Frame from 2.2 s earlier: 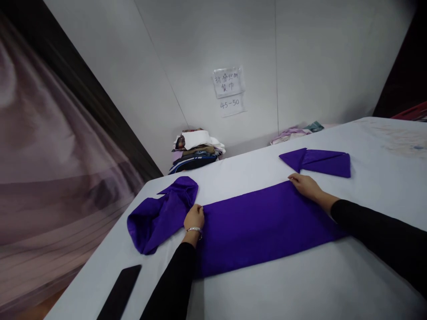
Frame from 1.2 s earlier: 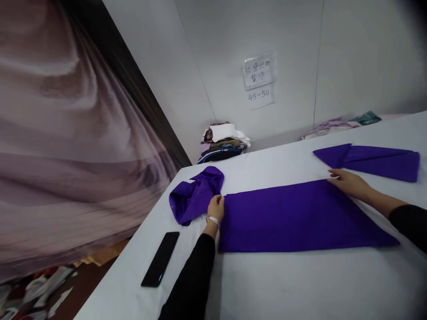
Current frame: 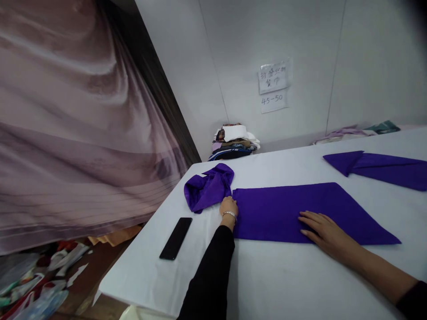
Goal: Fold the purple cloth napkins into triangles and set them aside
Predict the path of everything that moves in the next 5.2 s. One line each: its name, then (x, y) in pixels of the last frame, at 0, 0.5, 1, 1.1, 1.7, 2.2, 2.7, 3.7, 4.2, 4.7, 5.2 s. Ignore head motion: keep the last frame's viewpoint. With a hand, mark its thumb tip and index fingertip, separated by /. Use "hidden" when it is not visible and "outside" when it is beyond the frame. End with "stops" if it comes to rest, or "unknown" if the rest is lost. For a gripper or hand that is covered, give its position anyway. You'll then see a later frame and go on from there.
purple cloth napkin: (302, 212) (302, 212) (296, 211) (294, 210) (293, 216) stops
left hand: (235, 201)/(234, 202) (231, 202)/(230, 203) (256, 214)/(254, 207) (267, 223)/(265, 212) (246, 218)/(241, 208) (283, 225)/(270, 209) (250, 211)/(240, 203) (252, 209)/(242, 201) (249, 194)/(240, 189) (242, 196)/(232, 192) (241, 195)/(231, 190)
right hand: (302, 232)/(296, 220) (302, 233)/(297, 220) (295, 234)/(289, 220) (286, 240)/(279, 222) (340, 232)/(335, 211) (355, 233)/(351, 213) (337, 235)/(332, 216) (333, 198)/(334, 188) (337, 203)/(333, 196) (314, 205)/(313, 194) (308, 231)/(301, 211)

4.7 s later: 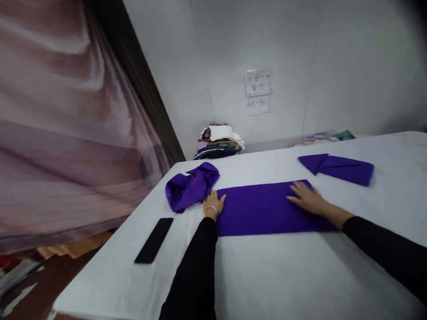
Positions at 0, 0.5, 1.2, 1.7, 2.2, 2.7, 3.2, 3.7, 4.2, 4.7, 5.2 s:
purple cloth napkin: (268, 208) (268, 208) (268, 208) (268, 208) (268, 208) (268, 208) (268, 208) (268, 208) (268, 208) (273, 209) (298, 203)
left hand: (225, 195)/(215, 191) (224, 194)/(215, 189) (230, 206)/(219, 200) (236, 213)/(225, 204) (233, 213)/(223, 204) (241, 211)/(229, 202) (234, 202)/(224, 196) unknown
right hand: (288, 200)/(288, 191) (282, 224)/(277, 206) (310, 221)/(307, 205) (288, 225)/(288, 209) (268, 228)/(263, 211) (316, 215)/(310, 204) (267, 216)/(266, 203) (270, 194)/(269, 186) (301, 198)/(301, 192) (277, 216)/(274, 205) (305, 190)/(294, 189)

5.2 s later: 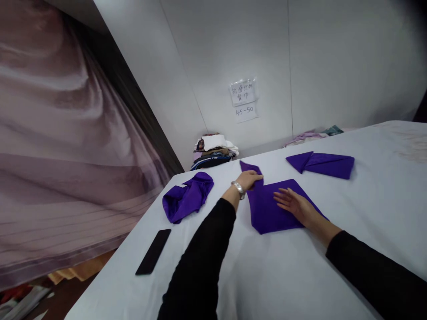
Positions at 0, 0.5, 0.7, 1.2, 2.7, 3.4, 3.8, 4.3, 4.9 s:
left hand: (264, 176)/(258, 179) (273, 196)/(274, 195) (263, 203)/(258, 197) (271, 210)/(262, 200) (280, 220)/(269, 203) (289, 237)/(274, 214) (288, 238)/(274, 215) (284, 233)/(273, 213) (254, 194)/(246, 186)
right hand: (288, 190)/(279, 190) (294, 191)/(289, 186) (296, 196)/(293, 184) (306, 198)/(304, 186) (269, 208)/(264, 196) (241, 196)/(240, 189) (239, 185)/(239, 180) (264, 186)/(262, 182) (286, 247)/(277, 227)

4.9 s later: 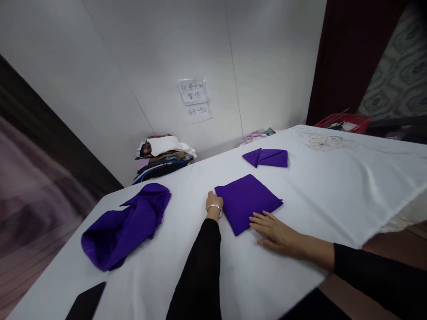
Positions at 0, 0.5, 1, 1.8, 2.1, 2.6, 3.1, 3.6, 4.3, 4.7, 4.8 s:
purple cloth napkin: (246, 201) (227, 235) stops
left hand: (220, 197)/(210, 191) (193, 253)/(176, 240) (229, 247)/(221, 225) (230, 245)/(218, 229) (231, 245)/(218, 230) (231, 248)/(219, 230) (199, 240)/(185, 234) (234, 208)/(224, 200) (230, 238)/(219, 221) (248, 257)/(235, 232) (247, 259)/(238, 233)
right hand: (260, 243)/(248, 225) (244, 263)/(229, 235) outside/(195, 261) (244, 225)/(243, 206) (250, 215)/(249, 199) (225, 259)/(219, 231) (244, 230)/(241, 211) unknown

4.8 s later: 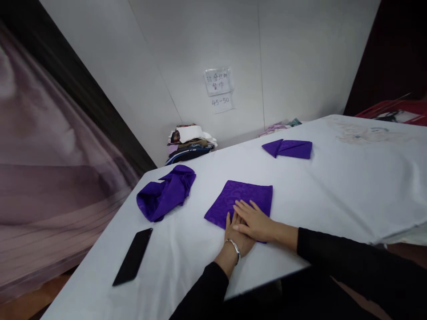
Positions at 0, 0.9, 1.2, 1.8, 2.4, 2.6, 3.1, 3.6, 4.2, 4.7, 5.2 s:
purple cloth napkin: (242, 206) (242, 206) (242, 206) (242, 206) (242, 206) (243, 209) (244, 205) (251, 194) (249, 201) stops
left hand: (258, 231)/(251, 210) (263, 232)/(246, 210) (262, 232)/(248, 208) (232, 213)/(220, 203) (244, 244)/(251, 224) (245, 235)/(253, 218) (242, 229)/(252, 216) (240, 208)/(246, 199) (223, 187)/(224, 188) (233, 190)/(229, 183) (236, 189)/(227, 184)
right hand: (236, 228)/(233, 206) (258, 190)/(261, 180) (238, 210)/(235, 196) (249, 195)/(246, 185) (272, 191)/(265, 184) (273, 205)/(261, 197) (271, 201)/(259, 195) (277, 184)/(274, 184) (254, 171)/(253, 172) (233, 192)/(230, 183) (240, 189)/(239, 179)

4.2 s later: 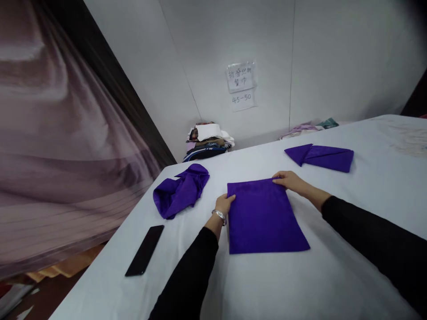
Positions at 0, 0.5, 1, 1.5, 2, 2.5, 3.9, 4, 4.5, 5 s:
left hand: (236, 194)/(236, 195) (247, 199)/(243, 189) (250, 197)/(241, 189) (248, 198)/(239, 190) (234, 208)/(226, 203) (254, 241)/(243, 221) (256, 247)/(242, 222) (257, 247)/(242, 222) (248, 241)/(252, 233) (274, 244)/(271, 231)
right hand: (273, 181)/(272, 181) (247, 202)/(244, 190) (255, 199)/(254, 186) (264, 197)/(265, 185) (264, 196)/(266, 185) (264, 197)/(265, 185) (259, 193)/(257, 182) (272, 192)/(270, 182) (290, 207)/(285, 193) (293, 213)/(284, 200)

